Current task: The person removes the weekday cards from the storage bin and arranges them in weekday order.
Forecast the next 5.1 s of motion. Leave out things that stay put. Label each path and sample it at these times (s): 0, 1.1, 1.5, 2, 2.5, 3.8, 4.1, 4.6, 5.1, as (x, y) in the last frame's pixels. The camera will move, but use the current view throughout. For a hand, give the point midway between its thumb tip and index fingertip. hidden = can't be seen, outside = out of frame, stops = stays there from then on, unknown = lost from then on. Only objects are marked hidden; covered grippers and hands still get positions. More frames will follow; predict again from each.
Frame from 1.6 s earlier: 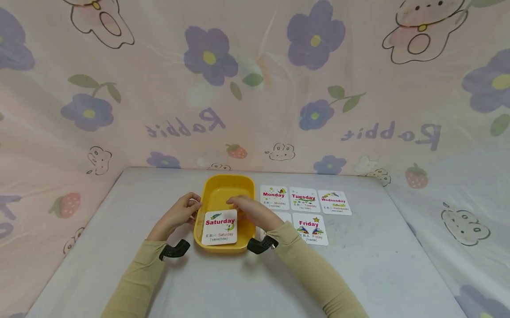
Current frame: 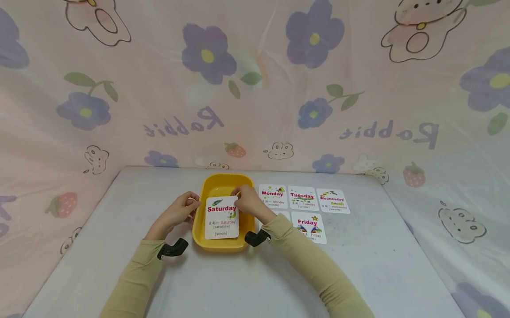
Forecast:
Saturday card: (222, 214) (221, 212) (224, 211) (243, 199) (275, 200) (339, 224) (345, 227) stops
right hand: (234, 202) (238, 203) (239, 201) (258, 189) (287, 189) (353, 213) (358, 218) (358, 223) (360, 226)

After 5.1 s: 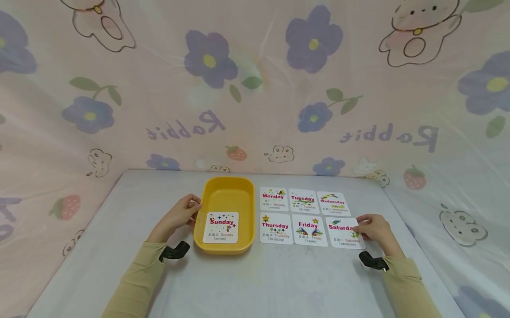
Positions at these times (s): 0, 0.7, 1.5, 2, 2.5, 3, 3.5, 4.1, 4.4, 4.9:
right hand: (360, 228) (359, 230) (360, 225) (328, 204) (286, 199) (247, 199) (238, 207) stops

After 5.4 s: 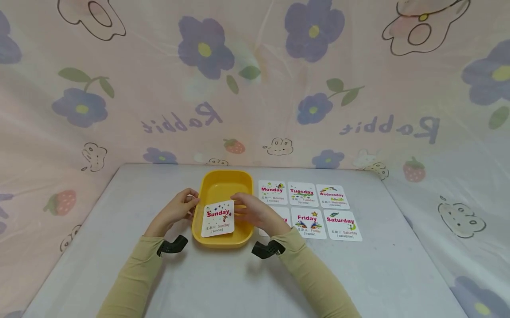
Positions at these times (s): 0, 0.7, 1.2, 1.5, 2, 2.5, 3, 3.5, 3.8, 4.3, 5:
Sunday card: (218, 218) (217, 219) (218, 219) (226, 212) (247, 202) (268, 214) (280, 232) (277, 246) (277, 250) (277, 256) (278, 257)
right hand: (233, 198) (228, 205) (231, 206) (240, 200) (264, 192) (286, 203) (295, 223) (292, 235) (290, 239) (291, 245) (292, 247)

